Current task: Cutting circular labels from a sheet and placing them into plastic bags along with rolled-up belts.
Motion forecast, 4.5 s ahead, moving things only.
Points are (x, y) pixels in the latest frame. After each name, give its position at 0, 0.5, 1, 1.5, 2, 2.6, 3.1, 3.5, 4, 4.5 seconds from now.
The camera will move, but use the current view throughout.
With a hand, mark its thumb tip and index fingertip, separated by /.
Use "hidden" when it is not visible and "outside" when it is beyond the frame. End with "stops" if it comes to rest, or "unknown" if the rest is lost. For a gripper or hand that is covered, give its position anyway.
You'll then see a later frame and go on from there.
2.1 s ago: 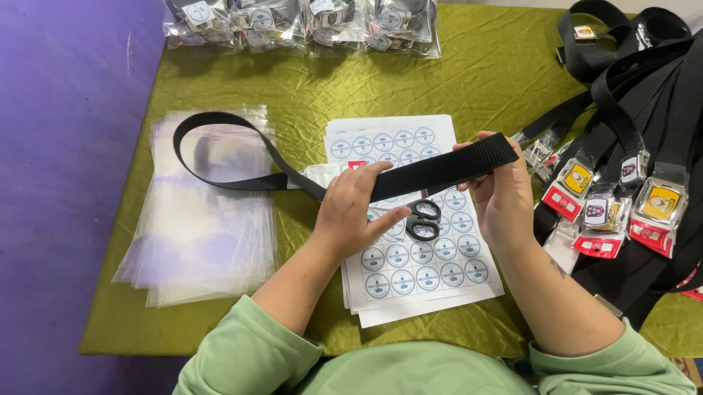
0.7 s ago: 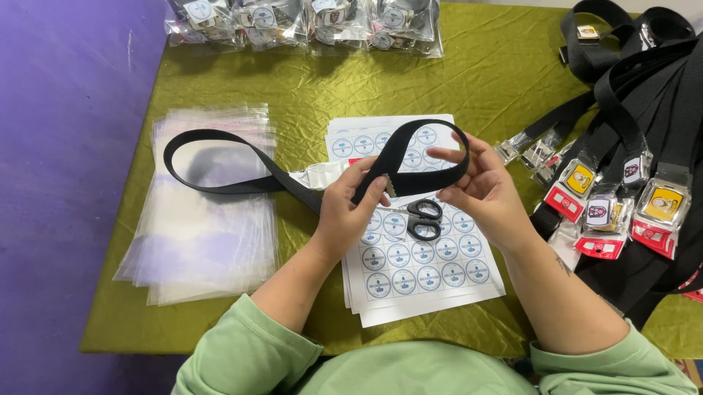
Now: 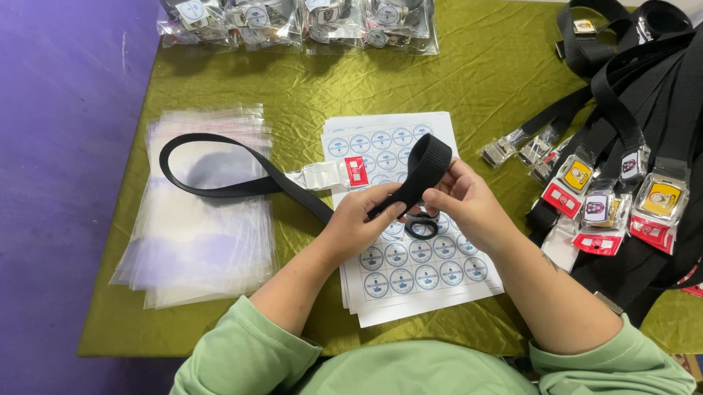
black belt with metal buckle and red tag: (384, 197) (387, 200) (398, 190) (405, 180) (377, 206) (392, 196) (389, 197) (382, 199) (381, 198) (383, 185)
left hand: (407, 203)/(416, 185) (405, 205)/(411, 190) (395, 194)/(392, 190) (390, 193)/(382, 191) (400, 225)/(400, 190) (396, 206)/(401, 177) (384, 210)/(398, 173) (376, 212)/(396, 172) (377, 206)/(395, 176) (388, 192)/(393, 167)
right hand: (418, 192)/(423, 168) (430, 179)/(427, 167) (417, 194)/(422, 187) (462, 156)/(468, 150) (440, 171)/(424, 162) (444, 168)/(447, 138) (442, 202)/(430, 139) (443, 200)/(440, 151) (429, 224)/(429, 155) (447, 188)/(455, 136)

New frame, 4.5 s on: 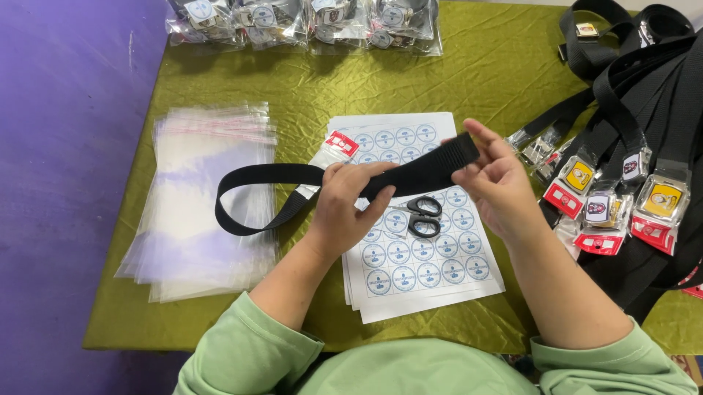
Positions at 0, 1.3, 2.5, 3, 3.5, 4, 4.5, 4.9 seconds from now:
black belt with metal buckle and red tag: (387, 182) (393, 223) (402, 193) (413, 215) (408, 225) (414, 213) (404, 191) (485, 141)
left hand: (392, 189)/(397, 164) (402, 208)/(412, 195) (404, 197)/(406, 161) (412, 216)/(426, 189) (409, 211)/(428, 195) (414, 215)/(426, 207) (405, 197)/(405, 172) (380, 209)/(404, 182)
right hand: (451, 186)/(459, 135) (430, 184)/(409, 174) (411, 198)/(415, 192) (423, 192)/(433, 160) (442, 204)/(449, 178) (464, 175)/(463, 158) (405, 213)/(405, 196) (513, 139)/(514, 138)

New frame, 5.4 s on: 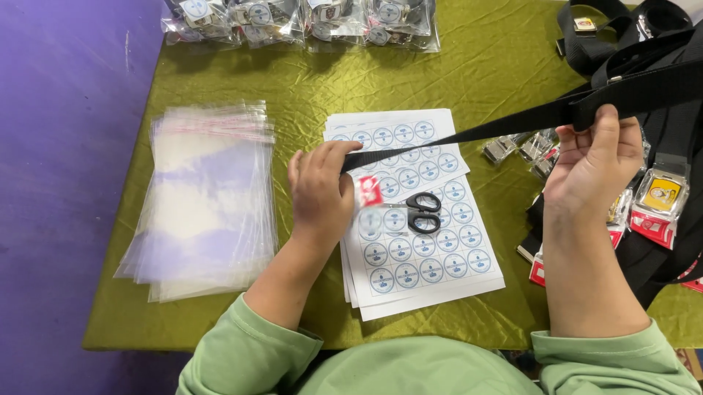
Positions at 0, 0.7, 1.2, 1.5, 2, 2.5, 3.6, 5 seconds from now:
black belt with metal buckle and red tag: (516, 122) (489, 142) (437, 174) (428, 182) (418, 186) (427, 185) (401, 223) (387, 166)
left hand: (338, 176)/(357, 149) (373, 210)/(379, 222) (383, 224)/(393, 226) (381, 225)/(404, 196) (402, 204)/(409, 198) (410, 206)/(418, 204) (401, 202)/(418, 188) (358, 184)/(359, 157)
right hand: (608, 109)/(603, 130) (611, 106)/(607, 119) (527, 123)/(519, 116) (498, 133)/(490, 126) (475, 146)/(465, 140) (457, 181)/(417, 144) (424, 179)/(403, 175) (415, 170)/(429, 168)

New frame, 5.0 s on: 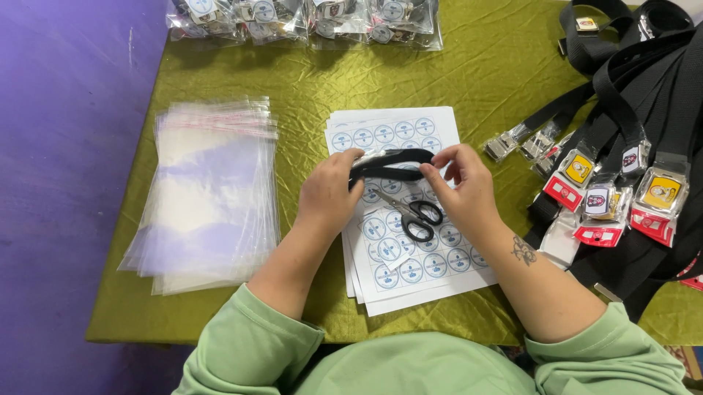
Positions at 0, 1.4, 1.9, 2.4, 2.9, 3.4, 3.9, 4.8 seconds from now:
black belt with metal buckle and red tag: (390, 163) (425, 154) (423, 148) (420, 143) (419, 143) (420, 144) (421, 140) (414, 189)
clear plastic bag: hidden (214, 192) (218, 181) (315, 134) (306, 132) (294, 126) (292, 121) (331, 92)
left hand: (361, 181)/(362, 154) (273, 157)/(253, 140) (271, 147)/(270, 142) (363, 181)/(367, 170) (367, 176)/(380, 163) (344, 173)/(357, 161) (337, 167)/(343, 146) (363, 166)/(381, 139)
right hand: (418, 167)/(432, 166) (434, 184)/(447, 142) (435, 180)/(433, 148) (442, 174)/(433, 151) (438, 175)/(432, 152) (438, 175)/(432, 152) (439, 170)/(434, 150) (419, 195)/(404, 183)

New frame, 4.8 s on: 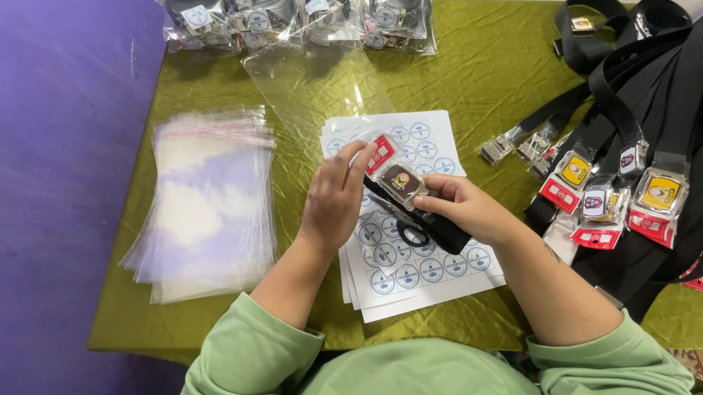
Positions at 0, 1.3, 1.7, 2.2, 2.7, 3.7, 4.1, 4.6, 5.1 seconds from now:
black belt with metal buckle and red tag: (406, 195) (410, 167) (405, 181) (404, 188) (398, 199) (390, 181) (385, 177) (372, 161) (378, 150)
clear plastic bag: (321, 101) (355, 102) (322, 120) (323, 175) (318, 160) (335, 132) (346, 150) (342, 144) (355, 142)
left hand: (356, 173)/(372, 146) (390, 194)/(416, 172) (394, 203)/(392, 169) (381, 189)/(404, 166) (400, 209)/(428, 196) (339, 164)/(359, 141) (389, 182)/(391, 175) (348, 161)/(354, 156) (384, 184)/(380, 162)
right hand: (411, 201)/(397, 189) (418, 181)/(410, 163) (410, 202)/(405, 178) (407, 203)/(399, 184) (398, 207)/(387, 199) (400, 202)/(400, 179) (394, 207)/(393, 172) (400, 204)/(395, 184) (403, 198)/(399, 183)

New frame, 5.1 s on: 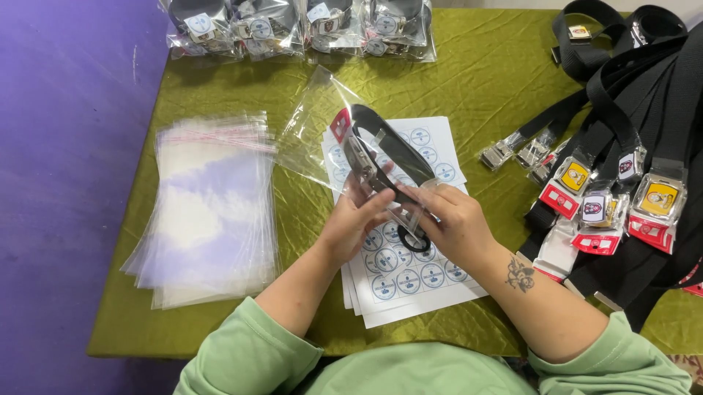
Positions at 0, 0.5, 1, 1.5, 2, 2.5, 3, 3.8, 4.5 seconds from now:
black belt with metal buckle and red tag: (380, 156) (372, 161) (376, 161) (373, 163) (373, 163) (371, 158) (366, 153) (359, 146) (359, 155)
clear plastic bag: (357, 148) (352, 152) (351, 147) (352, 152) (354, 156) (354, 149) (358, 150) (366, 154) (368, 166)
left hand: (386, 189)/(382, 167) (362, 172)/(354, 153) (335, 165)/(342, 146) (353, 169)/(346, 148) (294, 154)/(311, 135) (310, 154)/(342, 134) (356, 172)/(352, 143) (363, 177)/(368, 154) (338, 163)/(357, 148)
right hand: (405, 203)/(401, 189) (396, 214)/(388, 199) (400, 210)/(407, 202) (399, 214)/(391, 205) (398, 211)/(401, 201) (399, 212)/(398, 206) (395, 214)/(394, 194) (393, 215)/(395, 187) (394, 215)/(402, 188)

